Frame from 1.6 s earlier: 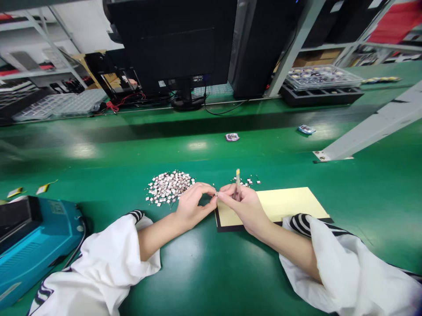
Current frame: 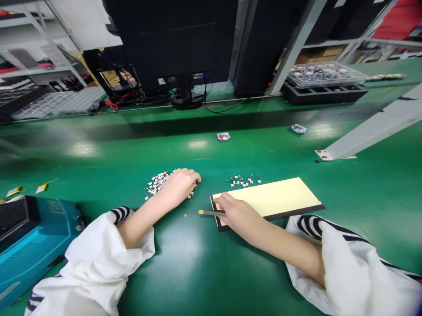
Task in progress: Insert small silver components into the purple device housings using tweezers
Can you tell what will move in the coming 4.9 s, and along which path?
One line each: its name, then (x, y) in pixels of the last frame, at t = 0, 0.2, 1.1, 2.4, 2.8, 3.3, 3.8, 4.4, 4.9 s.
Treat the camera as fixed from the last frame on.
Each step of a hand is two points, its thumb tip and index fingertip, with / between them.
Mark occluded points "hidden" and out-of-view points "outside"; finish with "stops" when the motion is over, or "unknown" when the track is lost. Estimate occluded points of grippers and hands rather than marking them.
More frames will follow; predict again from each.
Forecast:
yellow-ended tweezers: (212, 212) (212, 211) (215, 204) (231, 195) (227, 199) (219, 208) (242, 181) (237, 184) (236, 184)
left hand: (193, 183)/(198, 184) (192, 184)/(199, 183) (195, 182)/(204, 181) (221, 197)/(220, 185) (219, 206)/(221, 194) (217, 218)/(222, 202) (213, 191)/(208, 180) (214, 196)/(213, 187) (214, 197)/(213, 190)
right hand: (221, 215)/(214, 205) (218, 214)/(216, 206) (218, 207)/(222, 202) (221, 197)/(227, 194) (220, 202)/(222, 200) (217, 211)/(217, 208) (223, 193)/(229, 193) (220, 193)/(220, 196) (218, 193)/(219, 195)

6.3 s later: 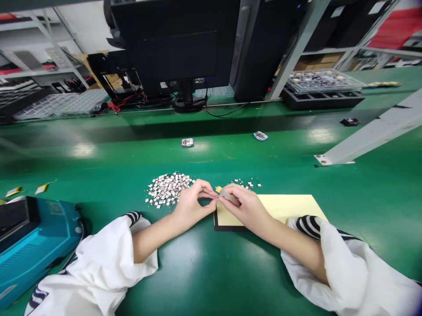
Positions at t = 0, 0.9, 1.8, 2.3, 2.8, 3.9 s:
yellow-ended tweezers: (227, 195) (228, 190) (229, 190) (234, 184) (238, 176) (321, 132)
purple device housing: (187, 142) (187, 142) (187, 142) (187, 142) (187, 142) (161, 139)
small silver component: (217, 197) (217, 197) (217, 198) (219, 198) (225, 191) hidden
left hand: (215, 201)/(211, 193) (214, 200)/(213, 199) (214, 200)/(213, 199) (217, 202)/(213, 200) (223, 195)/(221, 187) (168, 146)/(166, 134)
right hand: (221, 198)/(223, 204) (220, 197)/(221, 202) (221, 198)/(222, 203) (222, 197)/(225, 201) (225, 190)/(225, 192) (316, 109)/(324, 137)

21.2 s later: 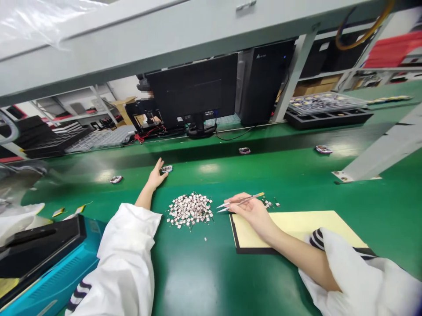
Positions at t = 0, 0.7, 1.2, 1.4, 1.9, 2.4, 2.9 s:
yellow-ended tweezers: (240, 201) (247, 197) (231, 226) (226, 231) (239, 210) (244, 207) (242, 207)
small silver component: hidden hidden hidden hidden (223, 214) (228, 218) (230, 224)
left hand: (170, 171)/(166, 159) (211, 198)/(213, 201) (223, 211)/(222, 206) (226, 214)/(221, 211) (224, 217)/(223, 214) (227, 223)/(224, 215) (229, 225)/(227, 221)
right hand: (230, 205)/(232, 201) (241, 204)/(244, 211) (234, 234)/(231, 227) (236, 234)/(230, 231) (233, 222)/(235, 226) (229, 220)/(230, 223) (230, 223)/(233, 225)

